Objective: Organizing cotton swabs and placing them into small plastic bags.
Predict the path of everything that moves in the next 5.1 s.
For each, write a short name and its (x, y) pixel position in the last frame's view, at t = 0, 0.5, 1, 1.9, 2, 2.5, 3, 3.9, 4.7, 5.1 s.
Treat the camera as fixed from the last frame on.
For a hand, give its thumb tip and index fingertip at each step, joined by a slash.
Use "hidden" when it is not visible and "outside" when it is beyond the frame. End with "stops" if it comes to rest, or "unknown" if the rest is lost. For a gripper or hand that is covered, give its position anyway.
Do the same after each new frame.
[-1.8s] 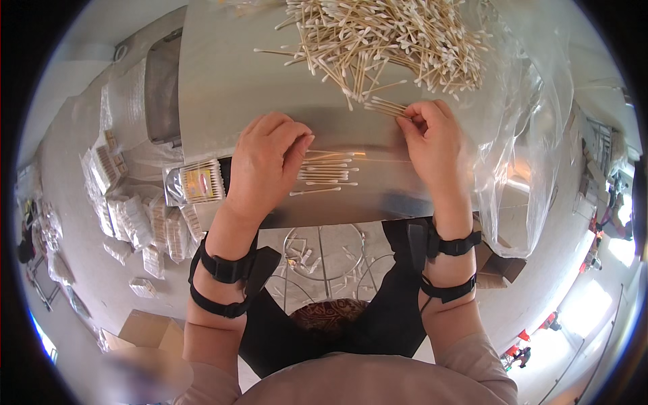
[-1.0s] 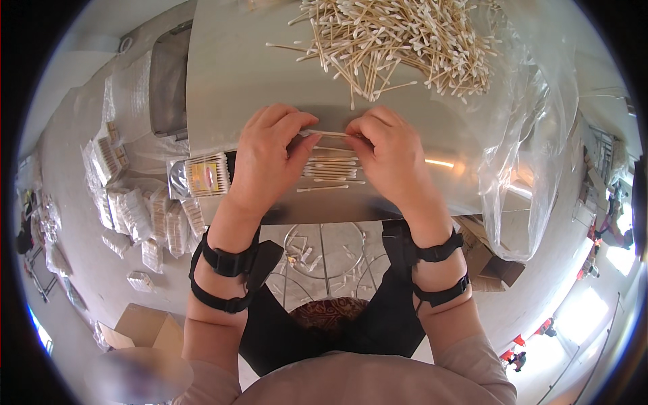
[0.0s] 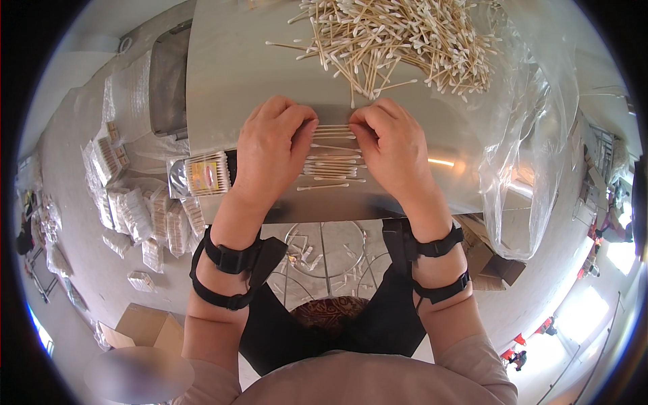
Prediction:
bundle of cotton swabs: (332, 165) (333, 164) (327, 165) (320, 167) (321, 167) (309, 162) (320, 160) (309, 159) (310, 157) (314, 148)
left hand: (310, 122)/(309, 120) (317, 148)/(310, 141) (282, 165)/(307, 114) (271, 163)/(293, 116) (276, 168)/(295, 115) (245, 148)/(279, 101) (302, 154)/(326, 106) (248, 152)/(273, 100) (300, 148)/(293, 112) (303, 150)/(294, 113)
right hand: (358, 128)/(358, 126) (358, 152)/(357, 148) (361, 151)/(347, 123) (374, 149)/(352, 120) (366, 152)/(348, 120) (350, 146)/(334, 110) (390, 136)/(364, 106) (345, 150)/(336, 111) (309, 180)/(324, 121) (352, 162)/(343, 161)

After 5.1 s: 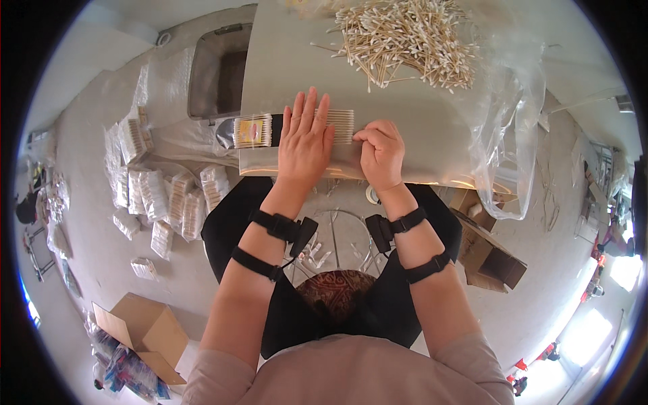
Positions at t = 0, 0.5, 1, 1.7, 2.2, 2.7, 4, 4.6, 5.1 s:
right hand: (367, 138)/(360, 136) (362, 139)/(356, 141) (364, 135)/(358, 135) (366, 134)/(356, 127) (364, 133)/(355, 122) (363, 133)/(356, 118) (352, 129)/(351, 110) (343, 135)/(347, 108) (341, 136)/(344, 109)

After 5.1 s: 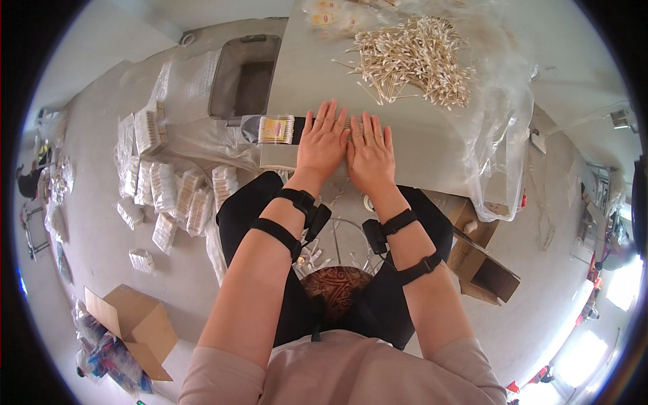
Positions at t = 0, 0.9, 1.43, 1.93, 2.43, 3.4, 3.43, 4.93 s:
bundle of cotton swabs: (341, 131) (328, 133) (308, 133) (306, 132) (304, 132) (292, 129) (292, 129) (277, 130)
small plastic bag with yellow label: (271, 129) (281, 132) (282, 132) (282, 132) (285, 133) (277, 131) (276, 131) (271, 129)
left hand: (345, 131)/(343, 108) (274, 112)/(270, 92) unknown
right hand: (351, 143)/(355, 119) (340, 144)/(343, 118) (318, 144)/(318, 117) (306, 145)/(306, 118) (306, 142)/(310, 114) (304, 120)/(308, 98) (302, 120)/(307, 98) (292, 119)/(296, 99)

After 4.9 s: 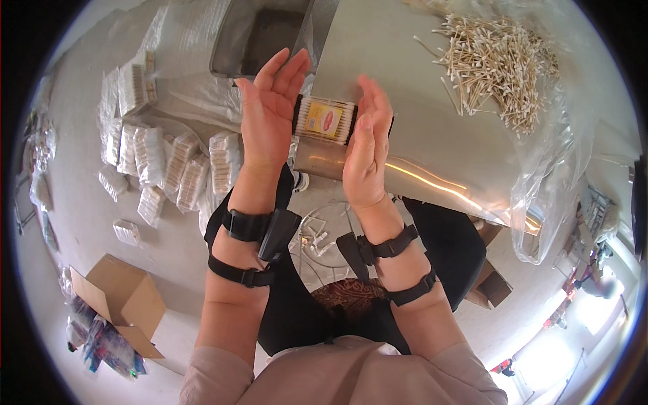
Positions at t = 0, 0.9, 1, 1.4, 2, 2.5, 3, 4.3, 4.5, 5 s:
small bunch of cotton swabs: hidden (460, 96) (459, 98) (453, 105) (459, 118) (449, 126) (446, 128) (441, 131) stops
left hand: (234, 76)/(287, 51) (421, 127)/(427, 121) (445, 139)/(451, 130) (438, 125)/(450, 103) (444, 133)/(447, 120) (425, 131)/(426, 124) (418, 142)/(423, 136) (423, 109)/(425, 106) (418, 112)/(420, 110) (418, 119)/(422, 114)
right hand: (362, 114)/(363, 79) (452, 112)/(473, 93) (452, 112)/(465, 91) (460, 132)/(457, 120) (462, 134)/(466, 120) (457, 135)/(460, 128) (463, 140)/(469, 136) (458, 140)/(463, 136) (453, 142)/(459, 138) (454, 147)/(462, 146)

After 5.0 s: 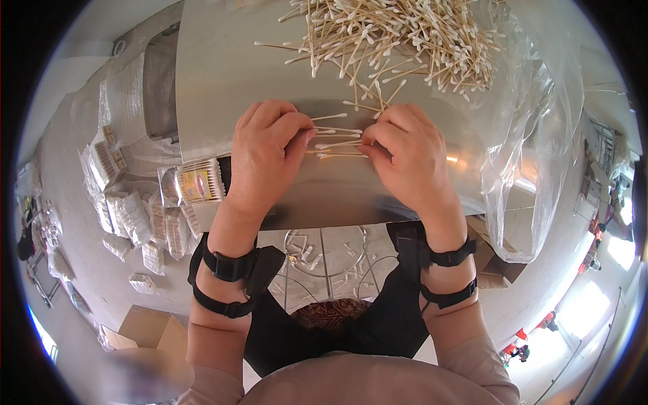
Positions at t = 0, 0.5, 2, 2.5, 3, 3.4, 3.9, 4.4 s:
small bunch of cotton swabs: (337, 140) (340, 140) (350, 157) (339, 152) (333, 152) (339, 153) (336, 154) (331, 153)
left hand: (307, 133)/(306, 127) (312, 135)/(313, 125) (339, 180)/(346, 122) (300, 150)/(300, 142) (298, 144)/(299, 139) (294, 135)/(293, 134) (295, 130)/(298, 125) (305, 126)/(309, 121)
right hand: (369, 146)/(376, 143) (374, 144)/(380, 137) (396, 118)/(405, 119) (368, 138)/(370, 133) (361, 154)/(369, 150) (374, 137)/(374, 134) (363, 144)/(365, 140) (353, 142)/(355, 138)

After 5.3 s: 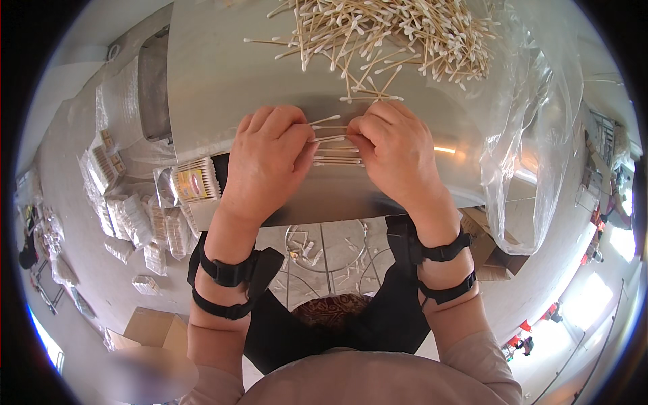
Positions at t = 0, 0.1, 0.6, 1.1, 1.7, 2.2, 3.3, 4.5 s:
wooden cotton swab: hidden hidden hidden hidden (407, 98) (371, 116) (334, 127) hidden
left hand: (307, 147)/(307, 137) (307, 145)/(306, 138) (313, 134)/(325, 123) (302, 125)/(316, 116) (289, 114)/(302, 100) (253, 106)/(289, 82) (255, 110)/(298, 79) (325, 99)/(316, 94)
right hand: (358, 135)/(360, 136) (359, 137)/(361, 135) (380, 117)/(387, 115) (398, 108)/(406, 109) (424, 117)/(425, 110) (396, 123)/(397, 115) (374, 109)/(378, 105) (374, 110)/(379, 109)

